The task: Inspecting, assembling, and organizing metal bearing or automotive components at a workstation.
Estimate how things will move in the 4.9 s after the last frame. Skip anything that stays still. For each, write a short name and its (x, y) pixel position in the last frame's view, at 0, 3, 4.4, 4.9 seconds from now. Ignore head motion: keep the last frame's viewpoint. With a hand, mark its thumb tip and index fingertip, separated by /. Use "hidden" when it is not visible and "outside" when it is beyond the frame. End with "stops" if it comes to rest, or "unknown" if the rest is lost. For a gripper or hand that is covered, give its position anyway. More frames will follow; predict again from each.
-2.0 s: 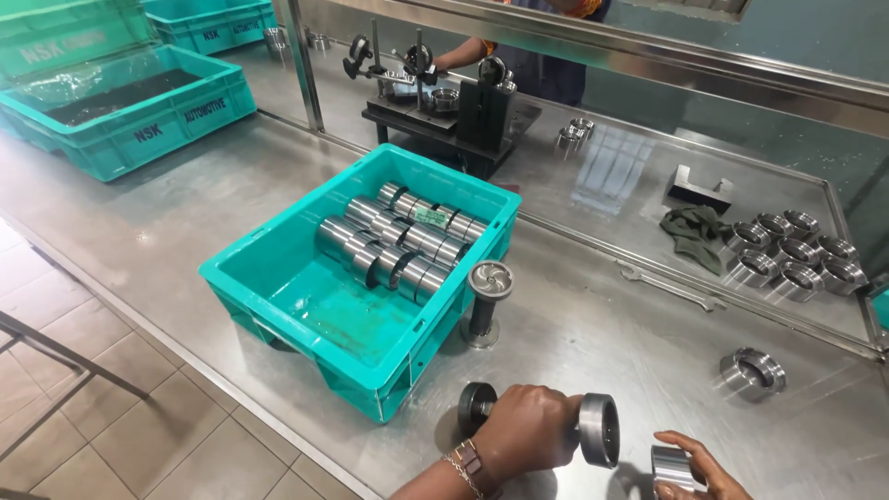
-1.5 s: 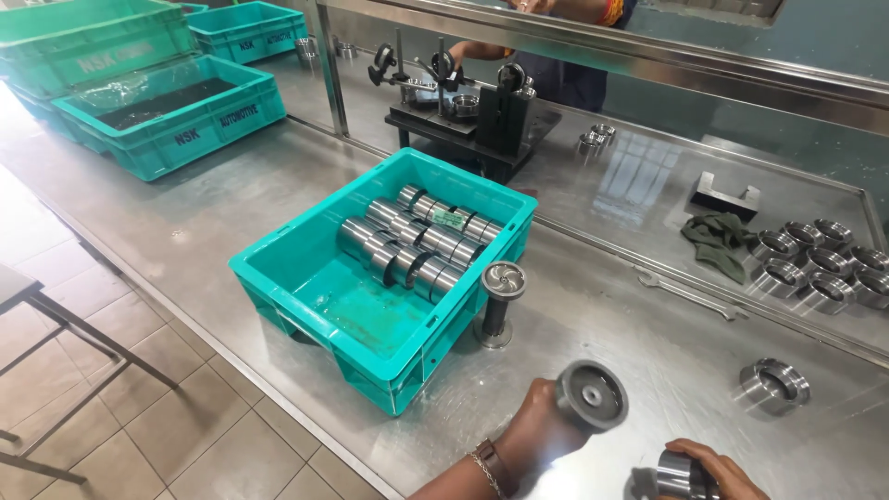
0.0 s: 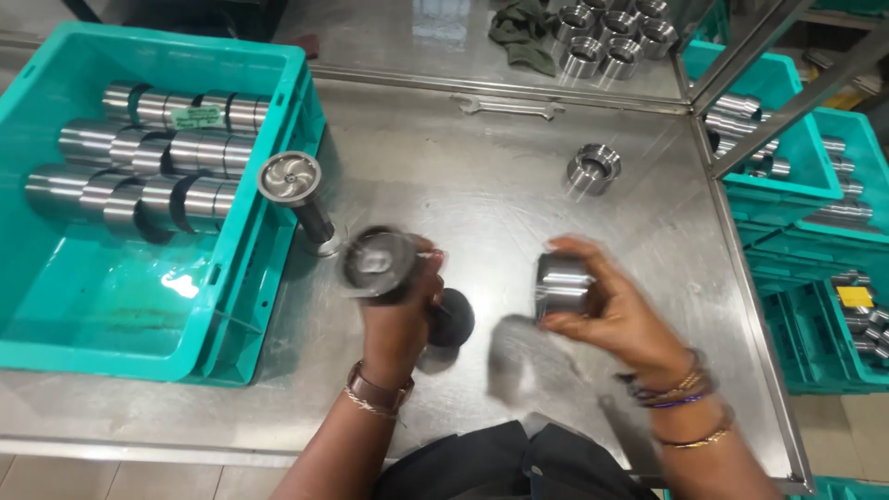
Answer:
double-ended plug gauge with steel handle: (410, 292) (420, 226) (489, 112) (487, 107)
black-handled plug gauge with swirl face: (307, 208) (307, 208) (409, 167) (409, 190)
left hand: (448, 273)/(439, 262) (444, 258)/(403, 213) (441, 180)/(410, 114) (157, 188)/(127, 144)
right hand: (542, 332)/(548, 257) (602, 224)/(608, 214) (483, 111)/(496, 47) (396, 199)/(384, 173)

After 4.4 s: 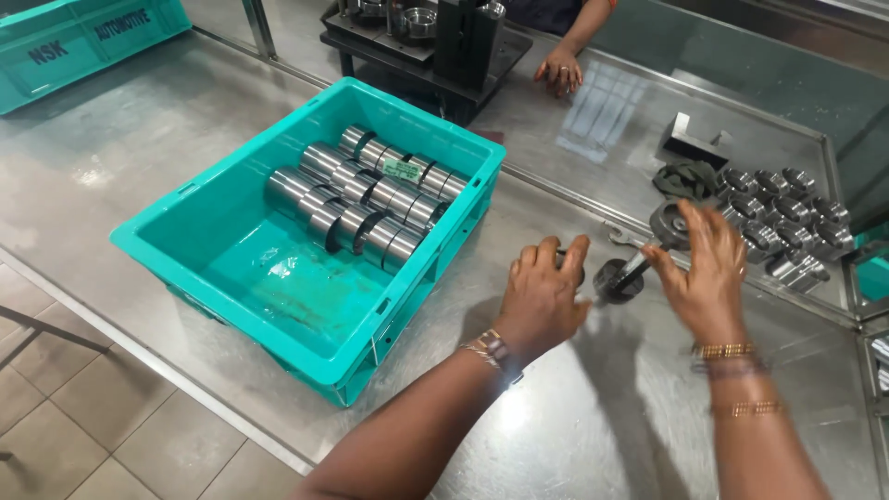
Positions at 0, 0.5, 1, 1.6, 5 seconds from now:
black-handled plug gauge with swirl face: (558, 278) (546, 295) (541, 303) stops
steel bearing ring: (403, 251) (403, 251) (403, 251) (403, 251) (582, 115)
left hand: (584, 300)/(580, 237) (368, 224)/(362, 184) (168, 246)/(78, 236) (167, 258)/(138, 235) unknown
right hand: (641, 254)/(673, 207) (534, 298)/(533, 273) (550, 355)/(555, 327) (404, 388)/(431, 326) (573, 152)/(597, 134)

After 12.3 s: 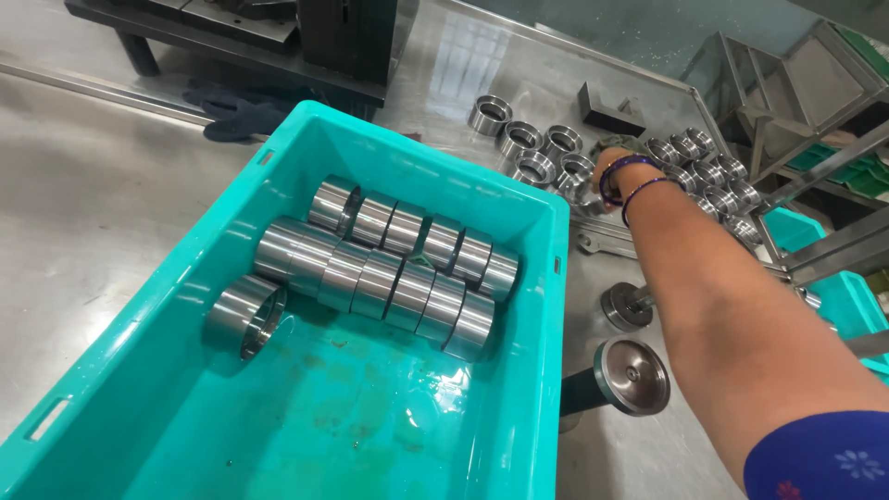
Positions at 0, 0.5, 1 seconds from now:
steel bearing ring: (594, 194) (572, 178) hidden
right hand: (606, 197)/(616, 192) (585, 158)/(597, 138) (420, 283)/(390, 220)

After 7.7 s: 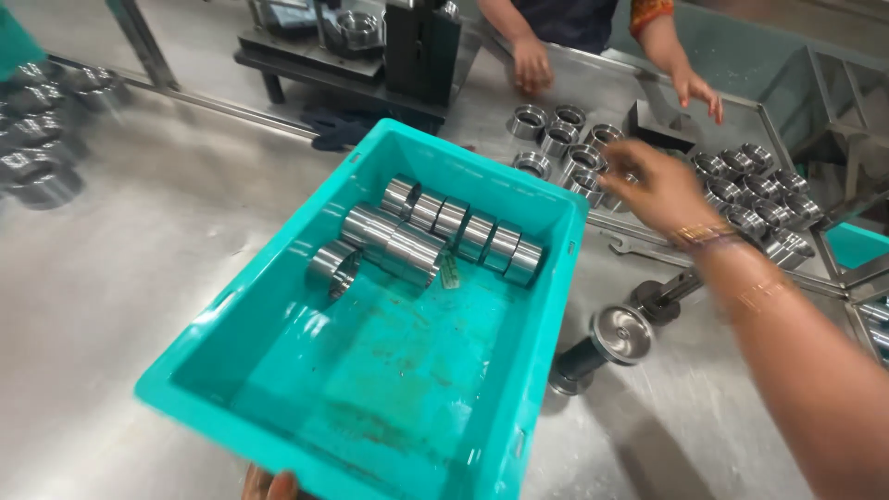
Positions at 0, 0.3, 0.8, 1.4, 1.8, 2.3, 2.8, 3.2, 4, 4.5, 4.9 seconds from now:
steel bearing ring: (335, 267) (335, 267) (335, 276) (351, 269) (358, 271) (329, 297) (345, 277) (347, 277) (455, 172) (671, 191) (679, 188)
right hand: (602, 188)/(605, 160) (810, 418)/(802, 381) (807, 458)/(796, 439) (803, 473)/(788, 453) (799, 474)/(788, 457) (793, 475)/(786, 460) (790, 475)/(785, 463) (786, 477)/(780, 466) (791, 480)/(782, 467) (786, 485)/(781, 470) (777, 484)/(770, 472)

